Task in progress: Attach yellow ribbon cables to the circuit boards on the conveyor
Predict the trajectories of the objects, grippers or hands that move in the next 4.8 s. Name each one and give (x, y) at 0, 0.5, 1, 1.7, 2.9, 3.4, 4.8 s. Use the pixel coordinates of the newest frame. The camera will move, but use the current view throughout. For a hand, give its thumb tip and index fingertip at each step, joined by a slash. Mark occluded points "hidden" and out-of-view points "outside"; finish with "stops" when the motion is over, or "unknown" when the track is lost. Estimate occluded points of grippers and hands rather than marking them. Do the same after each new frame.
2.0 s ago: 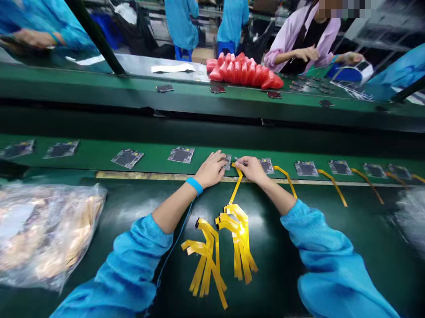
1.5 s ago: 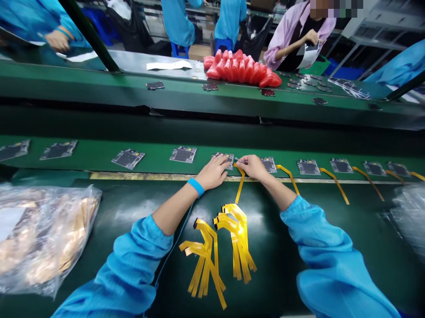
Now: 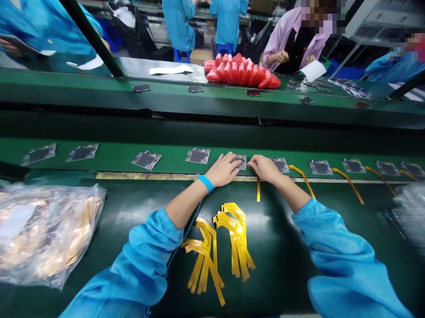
yellow ribbon cable: (258, 184) (298, 179) stops
yellow ribbon cable: hidden hidden hidden (234, 228) (237, 177) (246, 178) (264, 174)
gray circuit board: (236, 162) (273, 163) stops
gray circuit board: (198, 155) (199, 157) (203, 159) (208, 159) (218, 159) (224, 159) (232, 160)
gray circuit board: (147, 160) (147, 160) (147, 160) (147, 160) (147, 160) (147, 160) (188, 160)
left hand: (237, 169)/(242, 163) (207, 166)/(212, 158) (209, 160)/(209, 161) (214, 160)/(215, 163) (221, 171)/(225, 163) (228, 172)/(232, 164) (207, 166)/(214, 156)
right hand: (250, 162)/(250, 165) (222, 226)/(220, 217) (221, 220)/(223, 220) (223, 222)/(219, 222) (235, 161)/(235, 164) (238, 161)/(237, 163) (240, 177)/(242, 176)

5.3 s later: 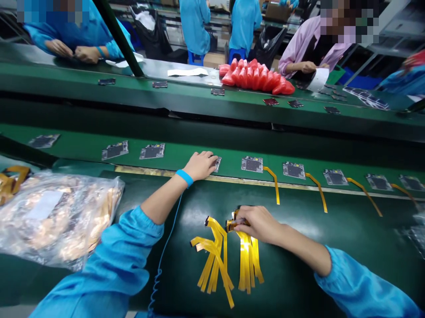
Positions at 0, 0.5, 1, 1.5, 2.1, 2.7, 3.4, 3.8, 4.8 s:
yellow ribbon cable: hidden (253, 235) (248, 190) (243, 178) (250, 179) (257, 180) (267, 186) (271, 187) (271, 178)
gray circuit board: (210, 163) (213, 163) (219, 163) (221, 161) (230, 161) (239, 161) (244, 162) (244, 164) (245, 167)
gray circuit board: (152, 151) (152, 151) (152, 151) (152, 151) (152, 151) (152, 151) (152, 151) (152, 151) (192, 160)
left hand: (215, 167)/(218, 160) (223, 166)/(223, 166) (221, 170)/(225, 163) (226, 168)/(228, 161) (230, 169)/(233, 162) (235, 172)/(239, 164) (247, 178)/(249, 166) (248, 178)/(252, 167) (203, 163)/(207, 158)
right hand: (236, 229)/(237, 228) (237, 225)/(233, 223) (236, 173)/(240, 178) (236, 162)/(236, 165) (240, 163)/(240, 165) (244, 164)/(244, 166) (249, 162)/(248, 164) (254, 164)/(253, 167) (237, 228)/(239, 230)

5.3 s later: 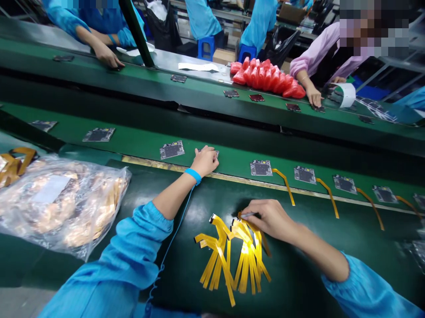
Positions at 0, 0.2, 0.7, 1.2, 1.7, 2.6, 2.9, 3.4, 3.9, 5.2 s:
yellow ribbon cable: (260, 232) (253, 217) (232, 177) (234, 178) (242, 178) (253, 186) (257, 186) (304, 191) stops
yellow ribbon cable: hidden hidden hidden hidden hidden hidden hidden hidden (261, 248) (242, 179)
gray circuit board: (208, 157) (210, 158) (214, 158) (218, 158) (226, 159) (236, 160) (239, 162) (279, 173) stops
gray circuit board: (172, 150) (172, 150) (172, 150) (172, 150) (172, 150) (172, 150) (172, 150) (209, 156) (212, 160) (223, 161)
left hand: (214, 159)/(215, 163) (215, 159)/(217, 164) (215, 165)/(219, 163) (220, 165)/(224, 164) (226, 174)/(231, 165) (236, 178)/(243, 167) (237, 178)/(244, 169) (206, 160)/(208, 153) (208, 162)/(214, 155) (225, 167)/(228, 161)
right hand: (244, 216)/(239, 219) (237, 196)/(235, 198) (229, 161)/(229, 163) (233, 162)/(233, 165) (236, 163)/(235, 165) (243, 163)/(241, 165) (245, 165)/(244, 166) (240, 212)/(240, 208) (237, 226)/(238, 228) (236, 162)/(235, 166)

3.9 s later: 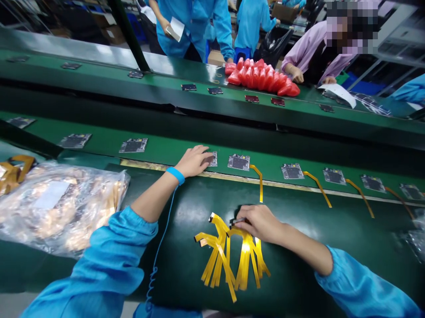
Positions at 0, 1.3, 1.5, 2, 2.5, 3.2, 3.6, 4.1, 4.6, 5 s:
yellow ribbon cable: (256, 240) (239, 177) (240, 178) (247, 179) (255, 182) (260, 188) (282, 175) stops
yellow ribbon cable: hidden hidden hidden hidden hidden hidden hidden hidden (250, 238) (241, 219)
gray circuit board: (207, 159) (220, 159) (222, 159) (230, 160) (235, 160) (239, 163) (237, 166) (237, 168) (249, 162) (249, 162)
gray circuit board: (133, 145) (133, 145) (133, 145) (133, 145) (133, 145) (133, 145) (133, 145) (133, 145) (174, 154) (179, 153)
left hand: (206, 163)/(212, 156) (223, 166)/(226, 160) (225, 167)/(227, 161) (228, 172)/(232, 164) (237, 178)/(239, 168) (240, 178)/(245, 168) (241, 176)/(242, 170) (235, 166)/(237, 161) (185, 154)/(186, 156) (190, 154)/(190, 156)
right hand: (236, 224)/(237, 226) (234, 161)/(233, 165) (235, 162)/(234, 166) (237, 163)/(237, 167) (241, 162)/(241, 164) (249, 165)/(247, 167) (239, 218)/(238, 217) (231, 233)/(235, 233) (235, 219)/(236, 222) (227, 198)/(228, 201)

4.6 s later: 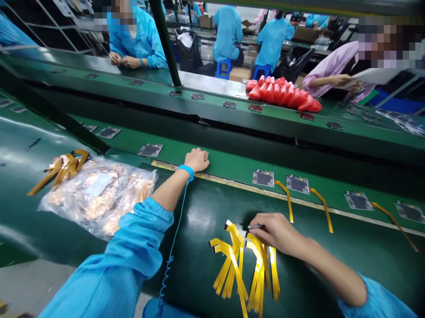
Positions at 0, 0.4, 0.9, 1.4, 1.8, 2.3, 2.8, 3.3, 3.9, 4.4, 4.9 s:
yellow ribbon cable: (265, 252) (249, 225) (231, 187) (230, 175) (230, 173) (234, 174) (241, 177) (248, 178) (252, 179) (262, 185) (261, 172)
gray circuit board: (198, 159) (202, 159) (206, 159) (206, 159) (213, 160) (216, 161) (222, 161) (227, 161) (232, 163) (237, 163) (241, 163)
left hand: (205, 160)/(205, 162) (209, 161)/(209, 162) (220, 167)/(216, 171) (221, 161)/(219, 165) (215, 166)/(218, 165) (218, 171)/(223, 169) (222, 174)/(226, 171) (232, 181)/(233, 170) (242, 185)/(240, 170) (247, 186)/(245, 171) (248, 185)/(248, 173)
right hand: (250, 229)/(250, 233) (244, 206)/(244, 211) (222, 170)/(225, 168) (224, 162)/(226, 166) (228, 163)/(227, 166) (231, 164)/(231, 168) (234, 166)/(233, 169) (237, 166)/(236, 169) (243, 165)/(242, 168) (245, 168)/(245, 170) (259, 206)/(259, 206)

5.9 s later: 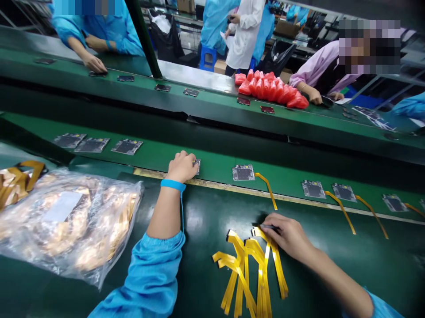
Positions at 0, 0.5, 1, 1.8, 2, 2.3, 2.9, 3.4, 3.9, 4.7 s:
yellow ribbon cable: hidden (274, 236) (231, 197) (225, 188) (228, 188) (232, 188) (240, 192) (246, 194) (252, 188) (252, 188)
gray circuit board: (189, 166) (193, 166) (198, 168) (203, 170) (205, 171) (209, 170) (215, 171) (220, 171) (224, 174) (234, 169)
left hand: (196, 164)/(194, 162) (202, 168)/(199, 167) (200, 165)/(201, 167) (205, 174)/(208, 177) (207, 176)/(211, 177) (211, 183)/(219, 175) (221, 189)/(228, 177) (224, 191)/(232, 178) (215, 178)/(219, 173) (222, 172)/(223, 167)
right hand: (264, 226)/(262, 231) (256, 217)/(255, 223) (225, 179)/(227, 182) (222, 171)/(222, 174) (223, 171)/(223, 174) (225, 171)/(224, 174) (229, 170)/(230, 174) (233, 173)/(232, 175) (249, 186)/(252, 187) (258, 232)/(261, 233)

